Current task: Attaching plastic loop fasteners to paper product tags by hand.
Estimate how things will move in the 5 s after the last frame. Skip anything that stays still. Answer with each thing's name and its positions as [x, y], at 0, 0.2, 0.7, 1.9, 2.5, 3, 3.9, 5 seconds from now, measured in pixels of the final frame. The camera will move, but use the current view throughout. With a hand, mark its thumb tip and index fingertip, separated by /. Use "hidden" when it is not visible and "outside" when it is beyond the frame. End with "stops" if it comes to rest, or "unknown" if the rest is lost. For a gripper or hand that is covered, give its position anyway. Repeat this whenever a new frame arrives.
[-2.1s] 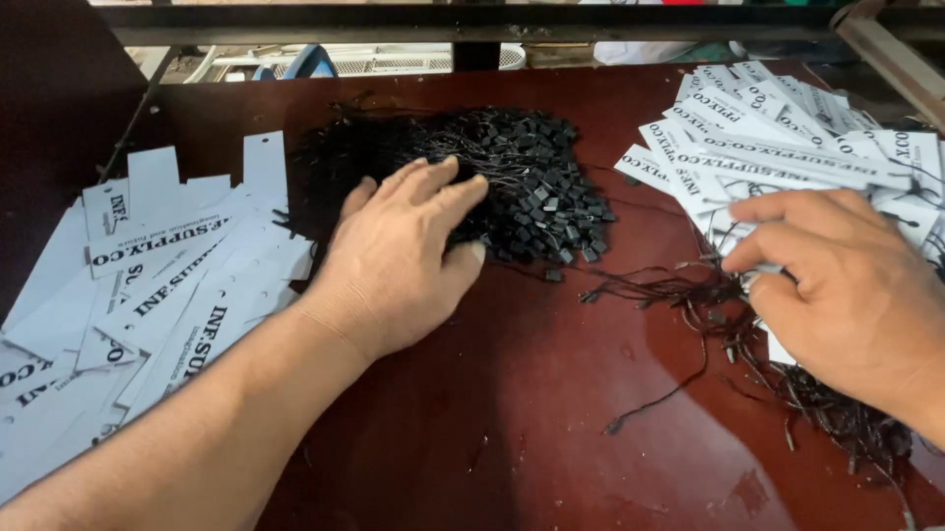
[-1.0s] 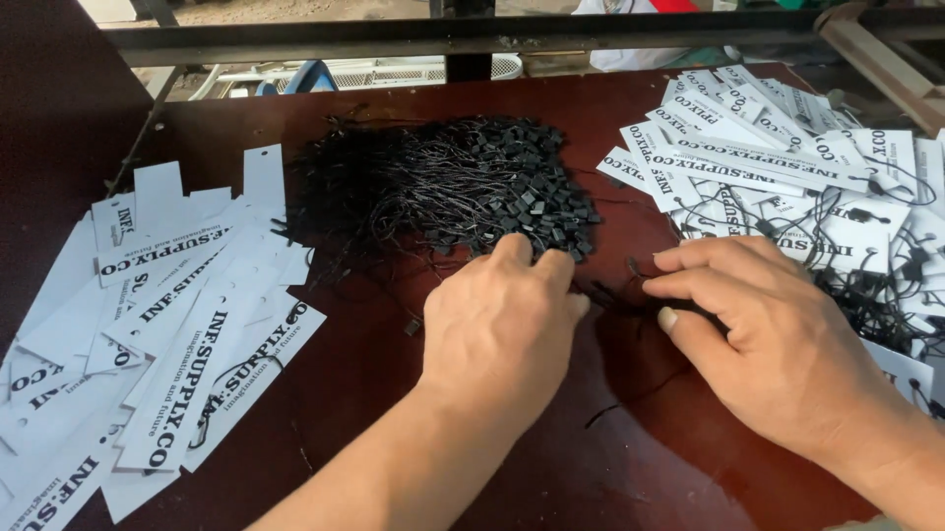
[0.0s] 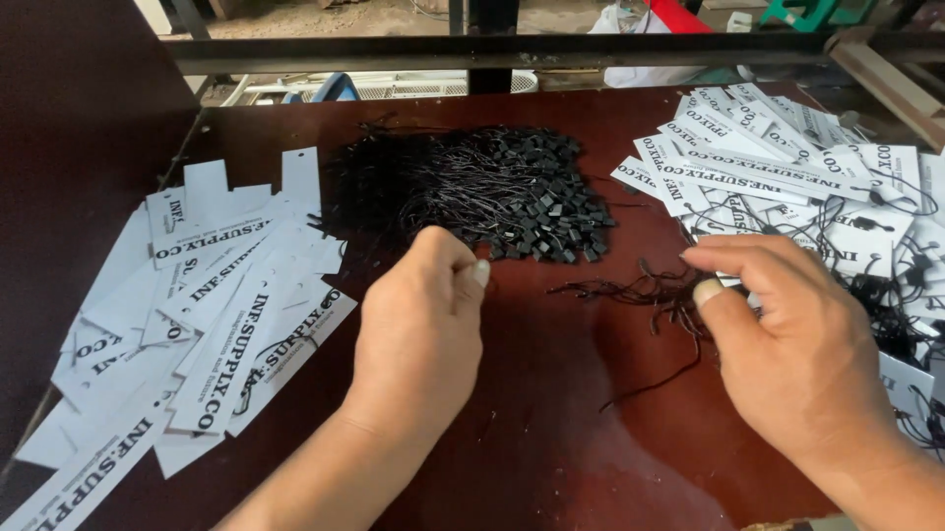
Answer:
black string loop fastener: [484, 265] [496, 268] hidden hidden hidden [457, 319] [473, 293] [515, 292]
left hand: [473, 267]/[460, 291] [482, 277]/[491, 266] [491, 319]/[506, 247] [489, 350]/[482, 267] [554, 384]/[513, 272] [440, 321]/[455, 305] [437, 296]/[443, 291] [423, 273]/[436, 278]
right hand: [716, 289]/[694, 265] [670, 301]/[649, 279] [552, 311]/[498, 280] [578, 349]/[570, 287] [535, 330]/[532, 314] [528, 347]/[512, 340] [571, 332]/[555, 330] [651, 273]/[640, 250]

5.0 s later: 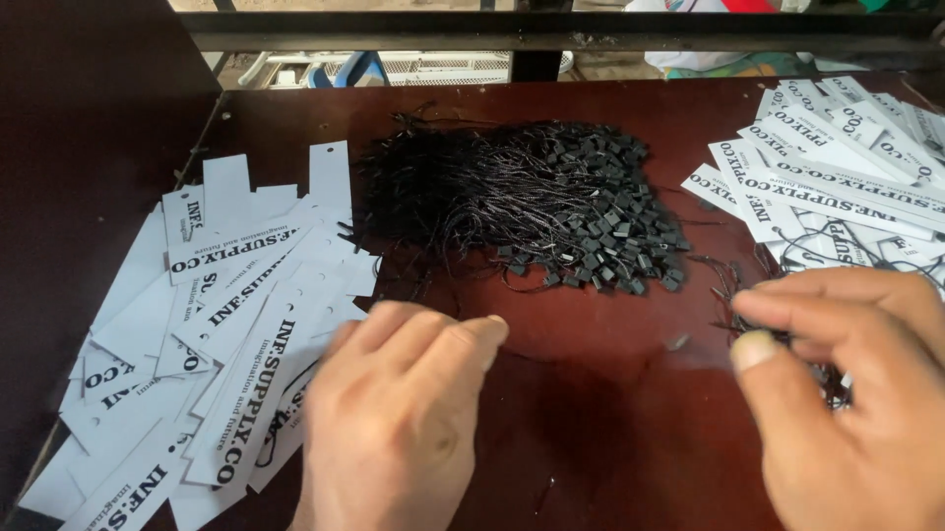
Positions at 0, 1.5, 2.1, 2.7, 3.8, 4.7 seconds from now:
white printed paper tag: [248, 386] [248, 386] [248, 386] [248, 386] [201, 274] [530, 350]
black string loop fastener: [591, 357] [497, 340] [510, 346] [518, 352] [524, 334] [547, 314]
left hand: [477, 324]/[492, 330] [488, 345]/[474, 351] [504, 361]/[494, 327] [501, 354]/[492, 310] [177, 251]/[178, 291] [536, 355]/[560, 318]
right hand: [754, 333]/[741, 304] [509, 367]/[502, 367] [505, 398]/[518, 386] [524, 362]/[542, 385] [545, 341]/[547, 362] [564, 322]/[560, 332]

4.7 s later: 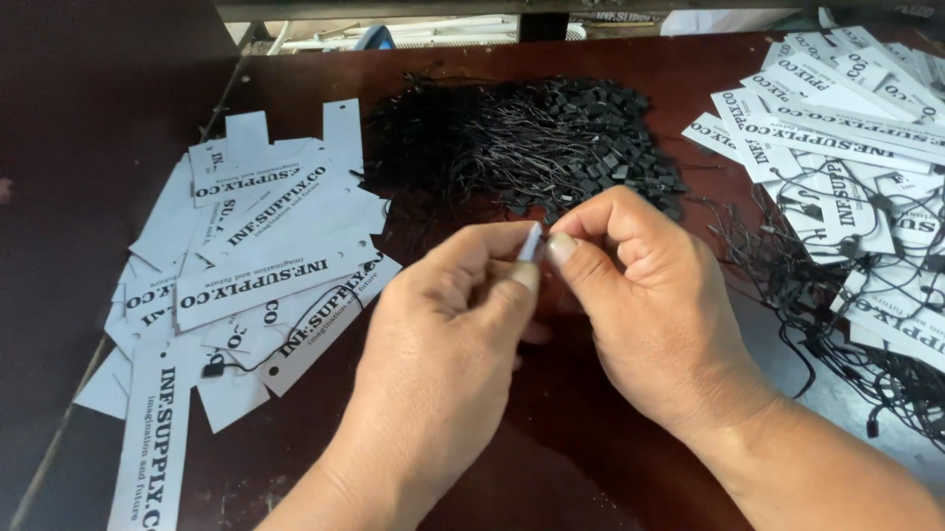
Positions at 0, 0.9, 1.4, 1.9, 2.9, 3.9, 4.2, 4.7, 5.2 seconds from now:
white printed paper tag: [526, 258] [531, 261] [504, 331] [535, 356] [600, 351] [655, 189] [650, 191] [649, 200] [707, 161]
black string loop fastener: [545, 239] [559, 238] [537, 248] [534, 254] [521, 266] [546, 265] [547, 270] [535, 275] [553, 256]
left hand: [532, 264]/[556, 239] [542, 270]/[545, 237] [517, 253]/[551, 250] [512, 249]/[549, 272] [522, 269]/[515, 291] [451, 235]/[466, 260] [575, 292]/[535, 277] [541, 289]/[530, 309] [489, 275]/[494, 298]
right hand: [560, 246]/[557, 256] [568, 246]/[562, 264] [552, 251]/[554, 270] [548, 261]/[538, 274] [542, 285]/[520, 298] [599, 206]/[546, 248] [592, 212]/[579, 286] [551, 271]/[520, 267] [604, 223]/[601, 278]

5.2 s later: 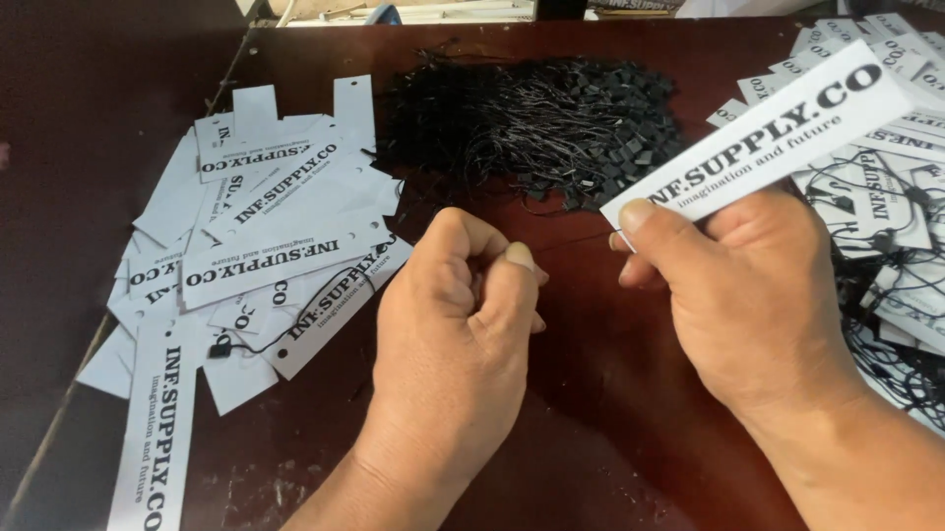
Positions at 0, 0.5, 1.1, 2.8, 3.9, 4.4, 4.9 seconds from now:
white printed paper tag: [756, 140] [880, 180] [834, 121] [880, 86] [810, 67] stops
black string loop fastener: [576, 242] [608, 273] [610, 259] [777, 228] hidden hidden hidden
left hand: [508, 260]/[514, 285] [537, 276]/[521, 307] [545, 252]/[537, 279] [636, 166]/[616, 99] [541, 132]/[558, 133] [560, 166]/[577, 173] [570, 181]/[581, 192]
right hand: [629, 209]/[624, 267] [677, 270]/[671, 320] [719, 247]/[692, 245] [869, 171]/[865, 126] unknown

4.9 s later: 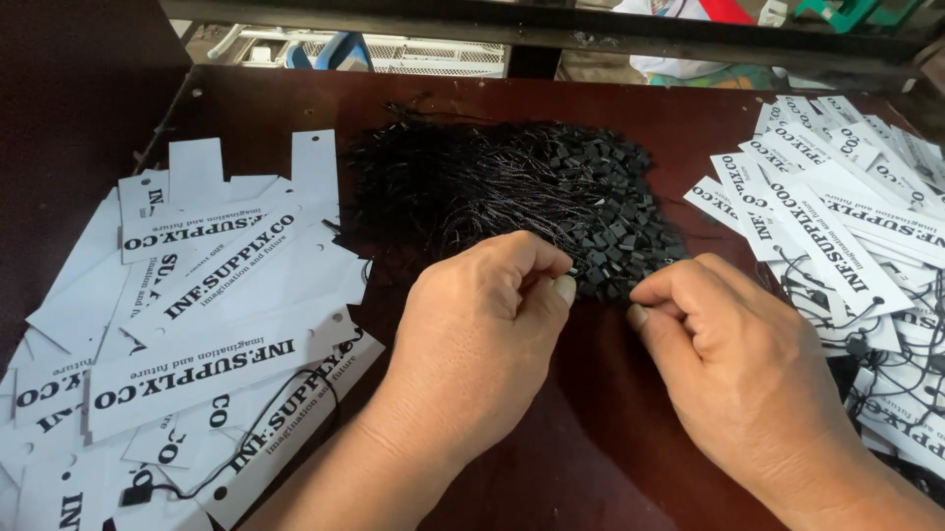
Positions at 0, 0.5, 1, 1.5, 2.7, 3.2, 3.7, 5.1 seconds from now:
black string loop fastener: [628, 299] [651, 304] [655, 319] [640, 333] [705, 278] [704, 281] [627, 297] [674, 286]
left hand: [556, 282]/[567, 292] [622, 311]/[644, 244] [634, 328]/[647, 294] [607, 337]/[594, 357] [592, 306]/[600, 308] [571, 293]/[580, 303] [586, 298]/[585, 318] [593, 298]/[594, 316]
right hand: [645, 312]/[644, 310] [675, 311]/[676, 302] [673, 320]/[676, 307] [640, 349]/[674, 329] [753, 289]/[736, 271] [764, 293]/[742, 282] [689, 313]/[681, 263] [720, 289]/[712, 303]

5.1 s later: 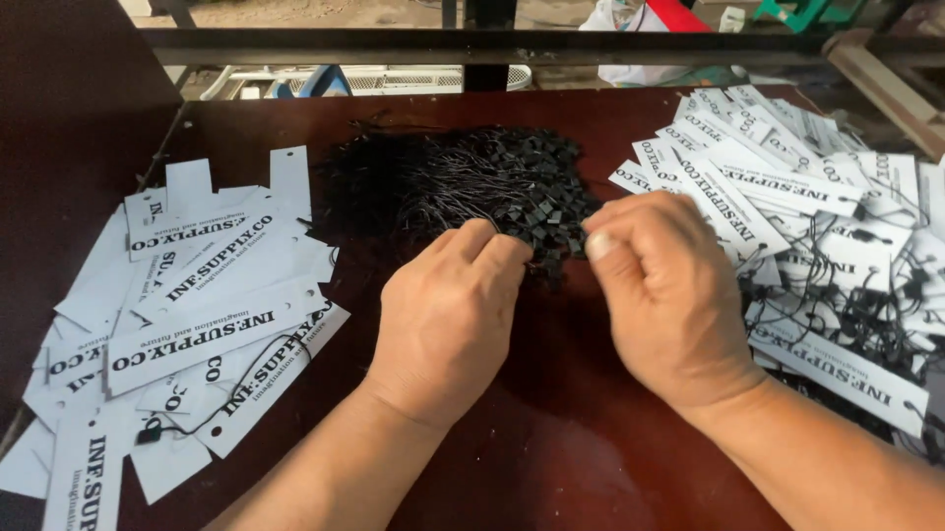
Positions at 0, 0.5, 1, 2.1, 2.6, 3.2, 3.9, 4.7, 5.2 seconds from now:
black string loop fastener: [569, 236] [583, 230] [575, 234] [543, 290] [544, 281] stops
left hand: [509, 253]/[511, 268] [499, 251]/[505, 262] [496, 251]/[506, 258] [534, 280]/[546, 215] [523, 258]/[511, 205] [284, 233]/[209, 242] [287, 227]/[204, 213] [290, 235]/[247, 227] [314, 244]/[239, 259]
right hand: [599, 232]/[601, 247] [628, 218]/[619, 228] [629, 216]/[620, 224] [554, 294]/[553, 278] [558, 288]/[562, 292] [561, 281]/[563, 282] [563, 278]/[565, 280] stops

